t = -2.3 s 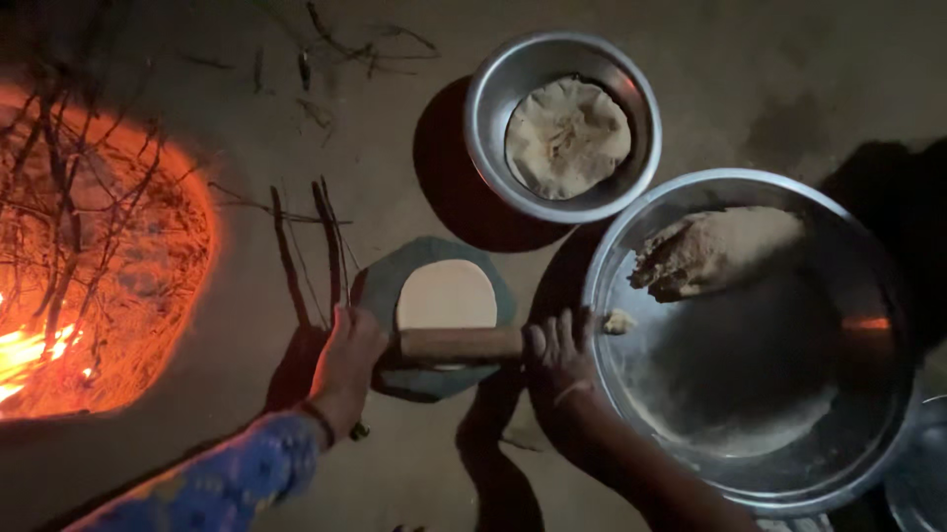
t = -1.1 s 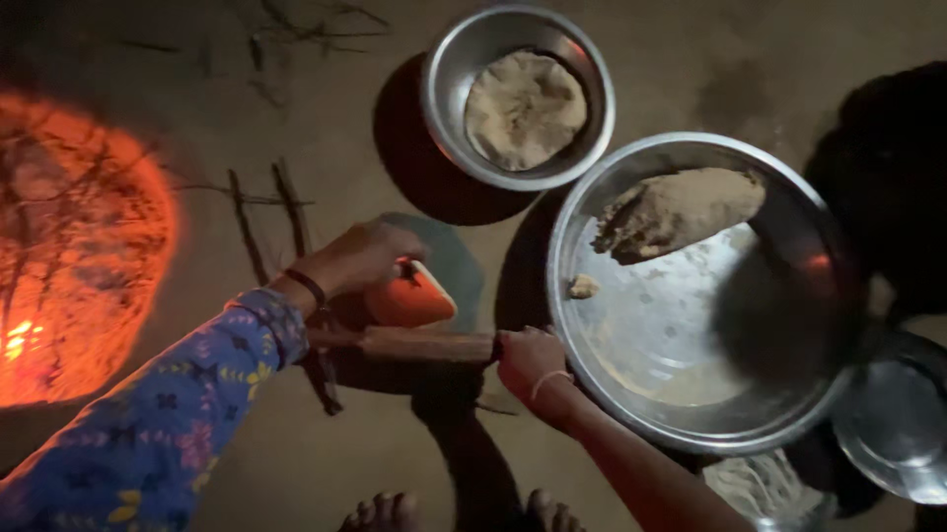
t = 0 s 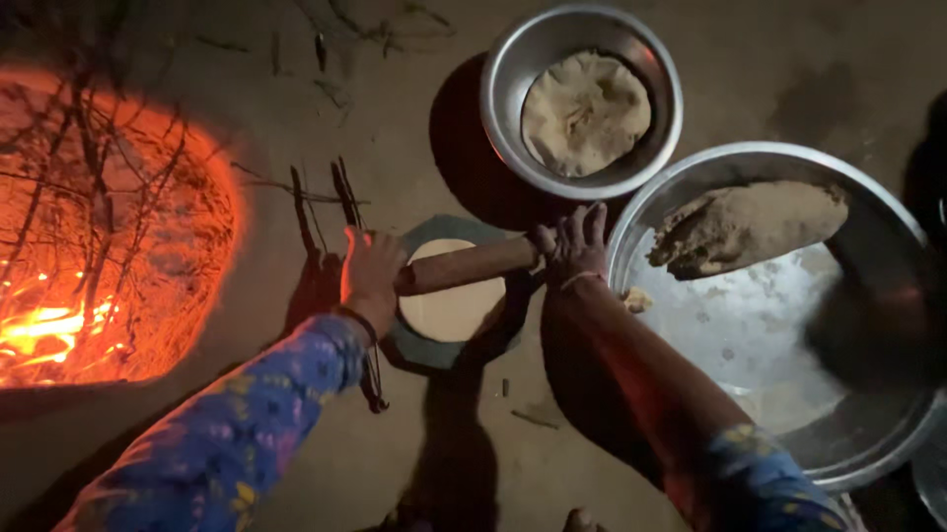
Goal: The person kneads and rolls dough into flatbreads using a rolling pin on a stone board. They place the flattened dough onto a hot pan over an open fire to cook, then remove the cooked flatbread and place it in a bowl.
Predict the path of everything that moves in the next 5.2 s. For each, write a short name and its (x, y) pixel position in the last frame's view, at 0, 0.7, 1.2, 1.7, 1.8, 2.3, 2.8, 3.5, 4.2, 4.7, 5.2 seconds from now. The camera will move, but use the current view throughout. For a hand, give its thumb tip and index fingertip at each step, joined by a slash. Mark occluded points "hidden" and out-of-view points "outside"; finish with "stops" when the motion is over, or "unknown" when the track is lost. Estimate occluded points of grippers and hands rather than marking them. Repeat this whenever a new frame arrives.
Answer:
wooden rolling pin: (471, 265) (474, 308) (455, 276) (460, 257) (458, 263) (452, 298) (426, 261) (579, 214) (579, 262) (570, 275) (568, 277)
flat round of raw dough: (451, 291) (451, 291) (451, 291) (451, 291) (451, 291) (451, 291) (453, 271) (862, 303) (796, 338) (750, 332) (738, 314)
left hand: (369, 311)/(390, 257) (364, 334)/(376, 293) (359, 300)/(365, 268) (366, 284)/(369, 251) (363, 294)/(365, 258) (358, 325)/(359, 312) (342, 311)/(342, 306) (451, 257)/(462, 230) (455, 293)/(469, 266) (453, 297)/(466, 275) (450, 301)/(462, 277)
right hand: (548, 283)/(544, 238) (538, 325)/(546, 281) (535, 304)/(527, 251) (535, 274)/(541, 238) (533, 278)/(542, 244) (545, 297)/(545, 270) (484, 250)/(494, 241) (835, 299)/(841, 298) (811, 357)/(822, 348) (708, 354)/(748, 331) (747, 309)/(760, 310)

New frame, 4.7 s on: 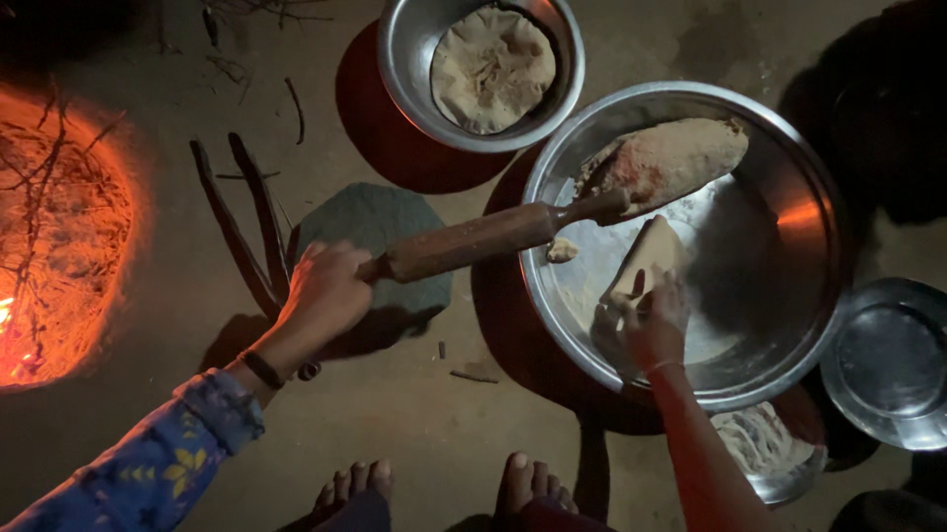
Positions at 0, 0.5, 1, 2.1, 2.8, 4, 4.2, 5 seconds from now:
wooden rolling pin: (471, 242) (469, 245) (463, 246) (372, 261) (369, 266) (371, 330) (376, 344) (358, 205)
flat round of raw dough: (648, 266) (647, 254) (596, 314) (358, 264) (358, 264) (347, 264) (349, 274) (346, 253)
left hand: (356, 283)/(369, 260) (354, 287)/(366, 263) (345, 286)/(356, 263) (295, 304)/(293, 276) (289, 294)/(282, 255) (340, 248)/(335, 203) (350, 242)/(342, 208) (263, 224)/(278, 210)
right hand: (626, 297)/(656, 268) (658, 249)/(671, 248) (606, 316)/(598, 305) (457, 250)/(443, 218) (448, 256)/(436, 223) (448, 328)/(450, 314) (459, 338)/(454, 321) (454, 231)/(449, 203)

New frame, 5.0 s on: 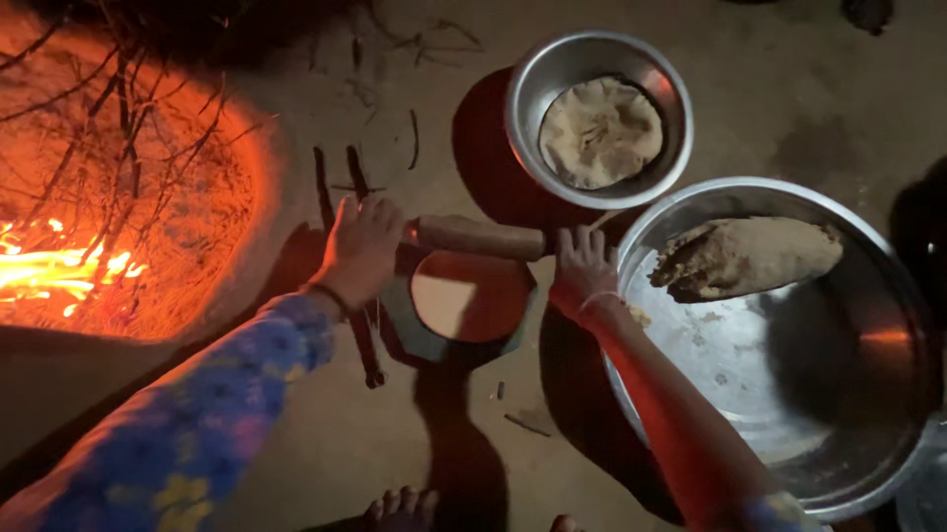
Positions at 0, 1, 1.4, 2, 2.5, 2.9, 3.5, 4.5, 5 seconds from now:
wooden rolling pin: (479, 238) (496, 259) (498, 355) (504, 338) (499, 358) (471, 279) (474, 263) (449, 390) (455, 373)
left hand: (397, 236)/(406, 225) (409, 281)/(424, 241) (408, 365)/(417, 333) (413, 340)/(421, 310) (389, 375)/(400, 341) (386, 297)/(395, 259) (374, 287)/(388, 249) (479, 262)/(485, 249) (410, 324)/(414, 310)
right hand: (559, 285)/(561, 256) (546, 298)/(566, 250) (578, 343)/(565, 314) (575, 325)/(570, 300) (569, 357)/(565, 332) (552, 292)/(544, 258) (549, 289)/(550, 259) (537, 399)/(535, 386) (543, 379)/(540, 368)

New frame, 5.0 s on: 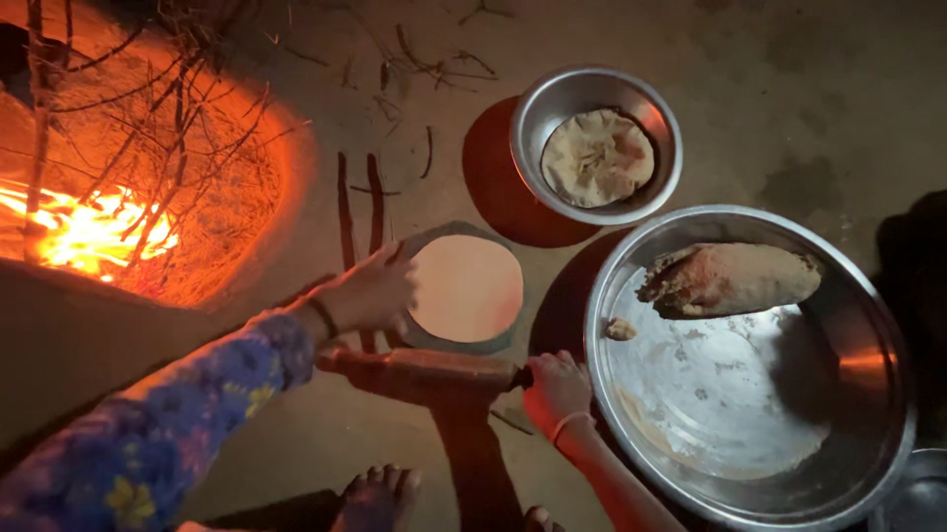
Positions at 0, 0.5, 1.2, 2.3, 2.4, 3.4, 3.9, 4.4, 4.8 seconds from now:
wooden rolling pin: (448, 369) (638, 304) (650, 318) stops
long metal tongs: (363, 251) (363, 251) (380, 255) (273, 234) (266, 202) (188, 258) (171, 250) (189, 241) (193, 250)
bunch of thorny firewood twigs: (170, 133) (170, 133) (170, 133) (170, 133) (170, 133) (148, 159) (138, 137) (170, 140) (169, 158)
left hand: (410, 316)/(415, 304) (436, 288)/(450, 256) (382, 307)/(375, 292) (254, 371)/(271, 354) (264, 371)/(279, 356) (269, 372)/(285, 355) (278, 371)/(286, 350) (279, 367)/(290, 351) (283, 363)/(300, 352)
right hand: (532, 382)/(530, 371) (658, 368)/(667, 364) (473, 221)/(506, 210) (325, 273)/(342, 291) (311, 233)/(333, 242) (233, 269)/(277, 267) (220, 252)/(247, 252) (228, 252)/(257, 234) (250, 247)/(277, 250)

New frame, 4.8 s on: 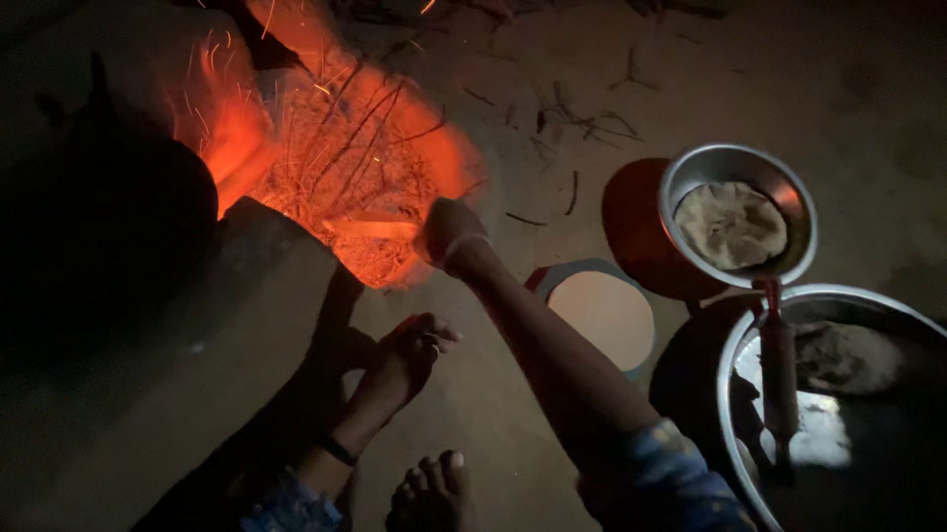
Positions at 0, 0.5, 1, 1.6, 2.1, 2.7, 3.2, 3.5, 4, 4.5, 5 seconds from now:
wooden rolling pin: (778, 377) (778, 377) (778, 377) (778, 377) (753, 346) (738, 324) (651, 294) (582, 334) (565, 351) (554, 345) (613, 290)
flat round of raw dough: (602, 321) (602, 321) (602, 321) (602, 321) (602, 321) (583, 312) (599, 304) stops
long metal tongs: (388, 229) (526, 230) (562, 273) (570, 237) (531, 236) (685, 211) stops
left hand: (429, 340)/(443, 335) (435, 344)/(454, 335) (547, 298)/(557, 294) (539, 288)/(528, 275) (466, 290)/(464, 258) (559, 295)/(561, 284) (525, 310)/(556, 288) (478, 321)/(490, 295) (481, 299)/(493, 276) (428, 302)/(454, 291) (511, 284)/(532, 253)
right hand: (422, 238)/(440, 246) (539, 288)/(533, 297) (628, 330)/(611, 299) (623, 337)/(626, 311) (704, 358)/(743, 330) (711, 391)/(732, 383) (678, 347)/(682, 327) (624, 368)/(626, 342) (611, 381)/(609, 351) (592, 404)/(600, 370) (630, 332)/(647, 316)

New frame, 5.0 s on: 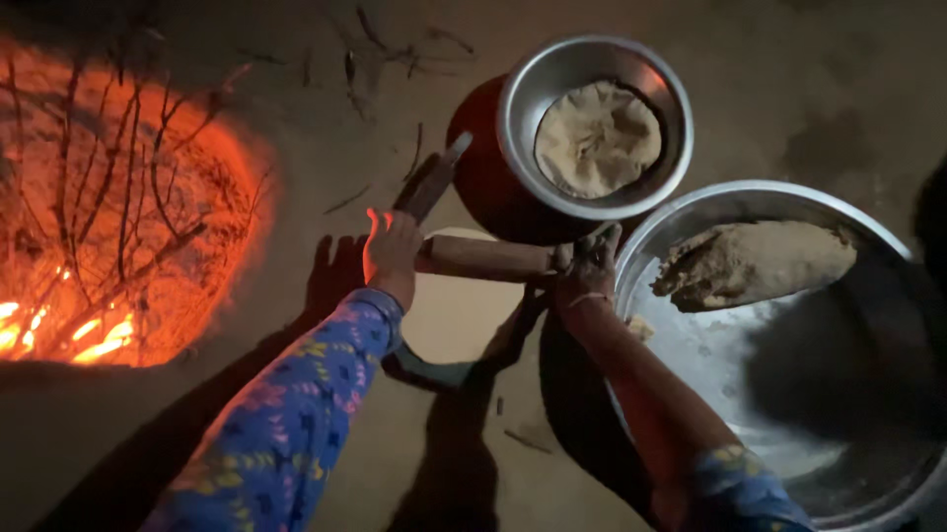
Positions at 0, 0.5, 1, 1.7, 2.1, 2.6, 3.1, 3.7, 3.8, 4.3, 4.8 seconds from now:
wooden rolling pin: (488, 259) (461, 363) (467, 365) (460, 380) (458, 374) (461, 380) (469, 324) (468, 250) (467, 269) (457, 375) (452, 392)
flat round of raw dough: (460, 297) (460, 297) (478, 288) (462, 282) (454, 285) (485, 193) (469, 293) (469, 293) (469, 293) (475, 294) (472, 301)
left hand: (391, 270)/(406, 226) (372, 294)/(368, 268) (483, 253)/(483, 209) (448, 238)/(437, 216) (439, 267)/(427, 243) (463, 235)/(490, 212) (366, 337)/(381, 303) (373, 267)/(384, 226) (368, 274)/(379, 230) (430, 269)/(437, 254) (470, 272)/(473, 259)
right hand: (537, 287)/(554, 262) (538, 362)/(539, 359) (538, 370)/(539, 368) (541, 369)/(536, 361) (541, 367)/(538, 363) (542, 365)/(540, 363) (543, 332)/(542, 305) (541, 287)/(535, 254) (535, 302)/(530, 261) (521, 384)/(530, 375) (532, 388)/(530, 380)

